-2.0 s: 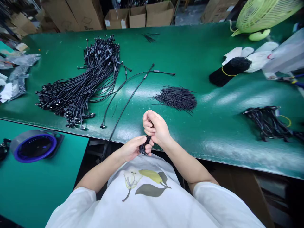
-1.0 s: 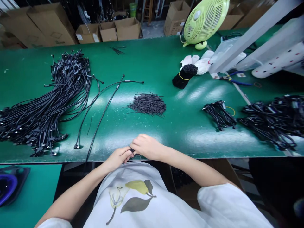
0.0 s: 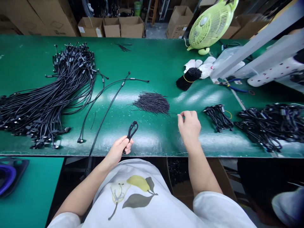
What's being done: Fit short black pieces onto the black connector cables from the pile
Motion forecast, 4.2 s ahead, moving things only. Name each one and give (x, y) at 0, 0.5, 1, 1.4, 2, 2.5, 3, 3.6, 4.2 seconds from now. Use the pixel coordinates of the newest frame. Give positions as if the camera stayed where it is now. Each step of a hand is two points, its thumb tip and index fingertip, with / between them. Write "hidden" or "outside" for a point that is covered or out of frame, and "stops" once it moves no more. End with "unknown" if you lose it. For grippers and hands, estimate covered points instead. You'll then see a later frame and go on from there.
black connector cable: (130, 136) (132, 134) (132, 136) (127, 136) (121, 135) (112, 136) (98, 150) (120, 136) (169, 129)
short black twist tie: (176, 115) (144, 134) hidden hidden hidden hidden hidden hidden hidden
left hand: (131, 138)/(132, 142) (134, 137)/(137, 130) (128, 142)/(132, 144) (126, 144)/(124, 149) (125, 141)/(130, 135) (114, 132)/(126, 131) (97, 130)/(116, 145) (124, 141)/(129, 133) (127, 144)/(129, 138)
right hand: (180, 115)/(179, 116) (146, 134)/(147, 137) (130, 146)/(125, 145) (127, 144)/(129, 144) (128, 134)/(128, 135) (123, 126)/(127, 132) (118, 142)/(124, 146) (122, 138)/(130, 145) (162, 123)/(158, 126)

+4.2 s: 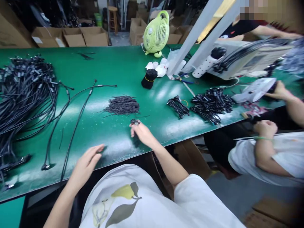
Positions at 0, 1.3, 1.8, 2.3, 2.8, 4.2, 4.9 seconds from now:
black connector cable: (135, 129) hidden (169, 116) stops
black connector cable: (78, 120) (59, 96) (92, 135) (88, 145) (92, 142) (105, 152) (103, 147)
left hand: (100, 154)/(104, 147) (34, 177)/(42, 177) (61, 167)/(73, 165) (69, 155)/(77, 151) (72, 152)/(84, 158) (95, 158)/(100, 164) (101, 151)/(102, 159)
right hand: (132, 124)/(130, 127) (75, 77)/(91, 81) (80, 136)/(85, 130) (90, 162)/(98, 162) (81, 142)/(82, 143) (87, 128)/(85, 143) (142, 118)/(140, 118)

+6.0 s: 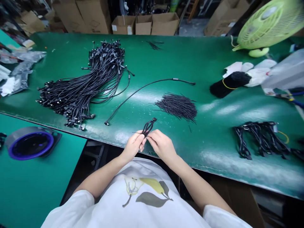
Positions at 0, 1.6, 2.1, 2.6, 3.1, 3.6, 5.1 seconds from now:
black connector cable: (147, 130) hidden (120, 133) (133, 129) (159, 131) (183, 138) hidden

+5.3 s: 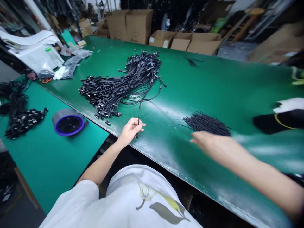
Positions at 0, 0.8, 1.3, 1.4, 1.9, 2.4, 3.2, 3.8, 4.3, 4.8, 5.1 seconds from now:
black connector cable: (142, 101) (146, 116) (152, 128) (157, 133) (160, 132) (175, 138) (177, 149) (174, 143) (177, 141) (181, 147) (184, 150)
short black twist tie: (222, 156) (222, 156) (222, 156) (222, 156) (222, 156) (222, 156) (222, 156) (222, 154) (178, 149) hidden hidden
left hand: (143, 125)/(142, 126) (124, 114)/(130, 109) (146, 124)/(151, 122) (162, 142)/(164, 143) (161, 133)/(163, 141) (178, 146)/(178, 146) (187, 154)/(183, 162) (179, 148)/(175, 151) (180, 148)/(181, 148) (172, 151)/(167, 154) (172, 155)/(166, 155)

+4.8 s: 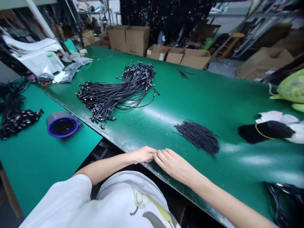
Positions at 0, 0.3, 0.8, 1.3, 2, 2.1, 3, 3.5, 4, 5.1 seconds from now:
black connector cable: (171, 152) (173, 156) (155, 138) (152, 148) (155, 151) (156, 147) (166, 146) (164, 148) (168, 150) (153, 140)
left hand: (161, 156)/(156, 159) (161, 160)/(156, 160) (154, 128)/(161, 139) (150, 129)/(158, 145) (162, 149)/(165, 147) (161, 150)/(164, 144) (166, 152)/(166, 154) (161, 152)/(163, 154) (163, 160)/(164, 149) (153, 135)/(156, 135)
right hand: (161, 159)/(157, 157) (163, 162)/(160, 163) (161, 140)/(158, 142) (160, 147)/(157, 151) (159, 148)/(158, 155) (164, 148)/(162, 154) (169, 144)/(167, 137) (169, 147)/(165, 139) (176, 143)/(173, 136) (149, 153)/(151, 150)

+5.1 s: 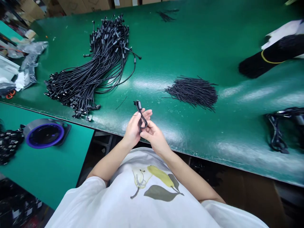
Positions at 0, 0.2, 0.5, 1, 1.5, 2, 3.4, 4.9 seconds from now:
black connector cable: (141, 117) (140, 119) (146, 128) (148, 146) (153, 155) (157, 165) (161, 167) (152, 125)
left hand: (139, 112)/(144, 110) (128, 110)/(134, 111) (136, 124)/(136, 117) (138, 146)/(140, 142) (138, 151)/(143, 153) (139, 157)/(145, 159) (148, 167)/(140, 169) (147, 125)/(149, 112)
right hand: (139, 132)/(142, 127) (147, 133)/(147, 132) (161, 141)/(155, 139) (164, 155)/(162, 154) (166, 161)/(166, 162) (170, 178)/(170, 173) (179, 176)/(176, 176) (154, 133)/(153, 129)

